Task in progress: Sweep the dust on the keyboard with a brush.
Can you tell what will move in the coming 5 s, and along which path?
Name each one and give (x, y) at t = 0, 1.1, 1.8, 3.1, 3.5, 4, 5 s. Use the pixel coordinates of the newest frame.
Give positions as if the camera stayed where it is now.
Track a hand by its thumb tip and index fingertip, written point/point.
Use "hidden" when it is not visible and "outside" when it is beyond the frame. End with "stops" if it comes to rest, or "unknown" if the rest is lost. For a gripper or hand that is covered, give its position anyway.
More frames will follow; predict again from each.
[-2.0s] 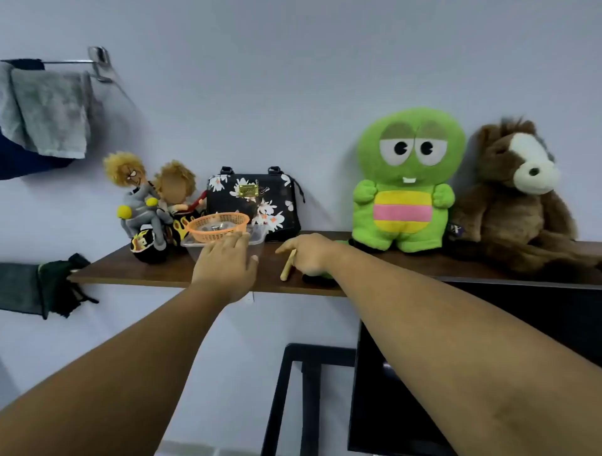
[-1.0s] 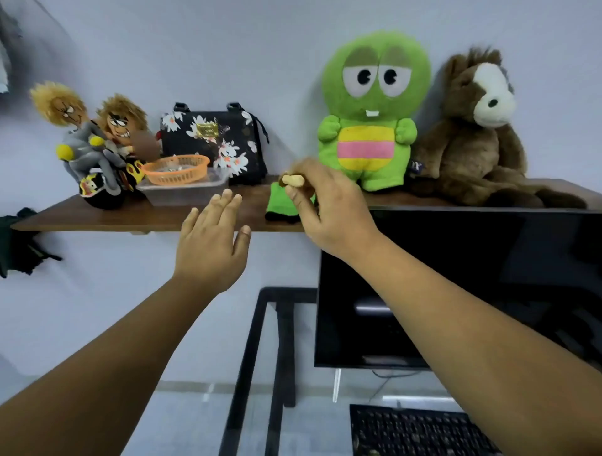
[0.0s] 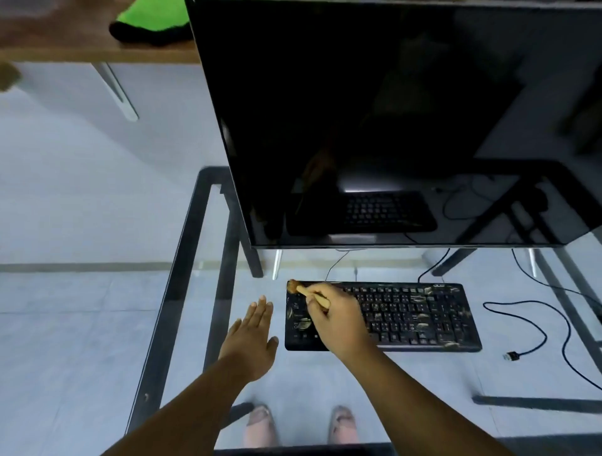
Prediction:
small wooden-handled brush: (309, 294) (346, 294) (385, 291) (429, 307) (471, 301) (481, 312) (458, 302)
left hand: (276, 333)/(268, 298) (276, 334)/(269, 296) (346, 339)/(322, 285) (390, 346)/(376, 286) (401, 345)/(389, 286) (411, 344)/(395, 289) (385, 345)/(360, 290)
right hand: (312, 297)/(308, 291) (350, 298)/(347, 296) (390, 292)/(388, 289) (440, 310)/(435, 307) (480, 307)/(476, 303) (489, 319)/(484, 315) (460, 311)/(462, 307)

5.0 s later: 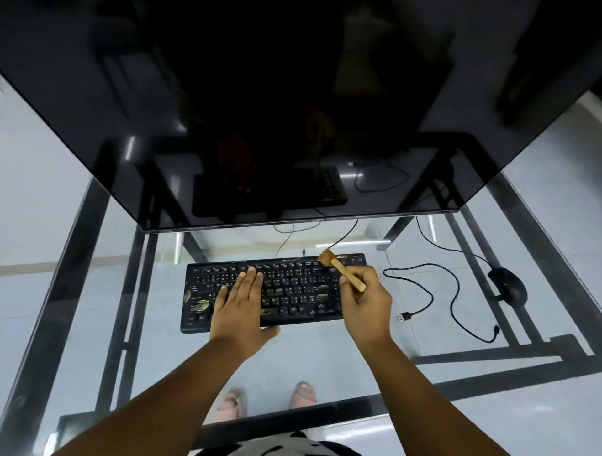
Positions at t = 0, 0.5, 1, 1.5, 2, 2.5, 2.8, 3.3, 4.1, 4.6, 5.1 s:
small wooden-handled brush: (342, 270) (210, 279) (214, 290) (226, 294) (255, 298) (291, 285) (307, 286) (330, 291) (379, 290) (320, 303) (331, 294)
left hand: (281, 318)/(256, 267) (204, 329)/(178, 271) (194, 343)/(174, 281) (192, 343)/(172, 280) (209, 327)/(184, 273) (225, 324)/(205, 272) (234, 323)/(219, 272) (253, 322)/(238, 273) (287, 323)/(269, 276) (284, 322)/(261, 276) (269, 320)/(244, 276)
right hand: (343, 278)/(345, 274) (212, 284)/(211, 278) (218, 293)/(216, 289) (231, 299)/(230, 293) (259, 303)/(256, 299) (291, 292)/(289, 285) (306, 295)/(306, 286) (332, 299)/(332, 291) (379, 297)/(381, 291) (326, 311)/(324, 300) (331, 304)/(331, 294)

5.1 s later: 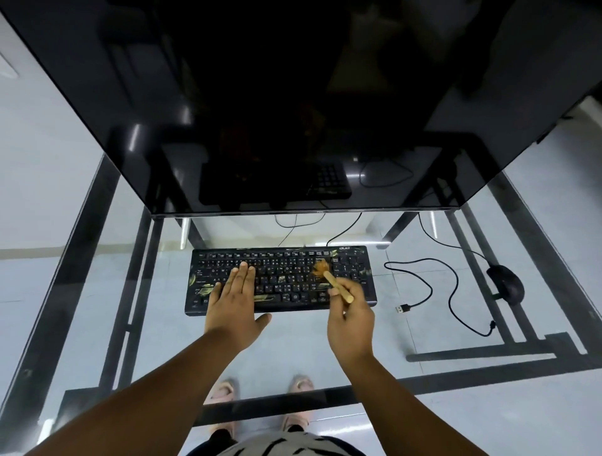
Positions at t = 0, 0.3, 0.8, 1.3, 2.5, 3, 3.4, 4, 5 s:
small wooden-handled brush: (333, 281) (321, 269) (243, 283) (213, 306) (254, 291) (284, 298) (268, 318) (298, 303) (380, 292)
left hand: (271, 305)/(248, 262) (237, 306)/(211, 261) (205, 321)/(176, 273) (200, 328)/(179, 275) (202, 324)/(175, 274) (216, 316)/(194, 269) (219, 329)/(193, 273) (249, 316)/(229, 268) (286, 308)/(264, 263)
right hand: (333, 291)/(333, 281) (322, 277)/(323, 269) (246, 283)/(251, 289) (219, 307)/(220, 309) (255, 297)/(256, 295) (287, 303)/(285, 301) (273, 322)/(269, 323) (303, 309)/(300, 307) (380, 294)/(380, 293)

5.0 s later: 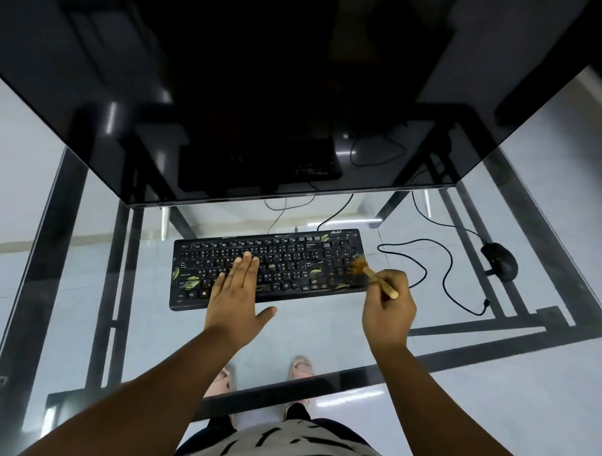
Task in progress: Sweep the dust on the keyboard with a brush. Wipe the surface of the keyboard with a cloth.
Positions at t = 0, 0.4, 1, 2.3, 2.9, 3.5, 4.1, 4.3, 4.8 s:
small wooden-handled brush: (374, 278) (374, 277) (385, 275) (257, 320) (255, 325) stops
left hand: (277, 298)/(251, 253) (290, 293)/(266, 249) (299, 291)/(275, 247) (187, 279)/(172, 254) (187, 273)/(172, 245) outside outside outside outside
right hand: (374, 280)/(374, 279) (377, 278)/(378, 277) (391, 278)/(392, 277) (279, 324)/(266, 312) (257, 305)/(253, 291) outside outside outside outside

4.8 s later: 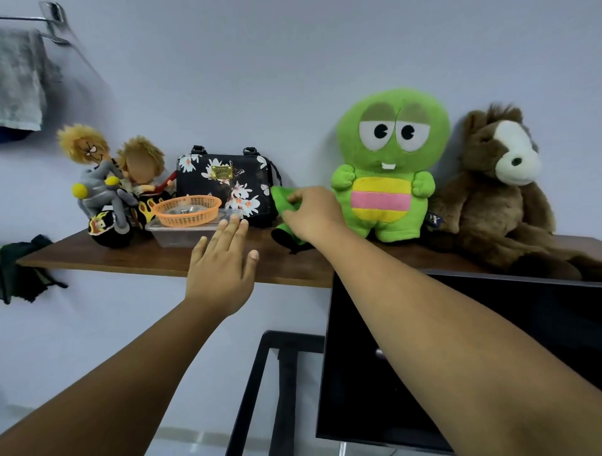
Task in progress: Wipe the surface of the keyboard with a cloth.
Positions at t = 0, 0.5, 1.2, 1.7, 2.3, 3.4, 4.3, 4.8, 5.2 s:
green cloth with black trim: (287, 216) (403, 300) outside outside outside outside outside outside outside
left hand: (251, 249)/(243, 218) (344, 360)/(332, 321) outside outside outside outside outside stops
right hand: (287, 208)/(288, 201) (408, 318)/(407, 281) outside outside outside outside outside outside outside

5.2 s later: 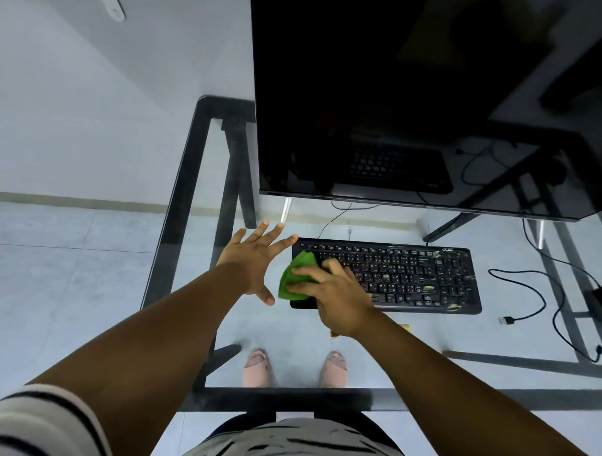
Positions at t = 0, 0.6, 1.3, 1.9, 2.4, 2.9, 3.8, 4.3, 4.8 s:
green cloth with black trim: (298, 275) (310, 292) (409, 265) (467, 270) (460, 253) (386, 238) (351, 233) (341, 240) (339, 248)
black computer keyboard: (385, 276) (385, 276) (385, 276) (387, 274) (389, 263) stops
left hand: (274, 298)/(293, 230) (274, 298)/(293, 229) (305, 302)/(291, 229) (328, 309)/(303, 235) (328, 295)/(305, 223) (329, 292)/(315, 217) (317, 291)/(305, 217) stops
right hand: (323, 296)/(289, 285) (332, 322)/(309, 316) (417, 281)/(407, 259) (473, 276)/(477, 259) (467, 262)/(472, 242) (398, 252)/(390, 230) (364, 251)/(349, 229) (355, 263)/(340, 235) (358, 270)/(335, 246)

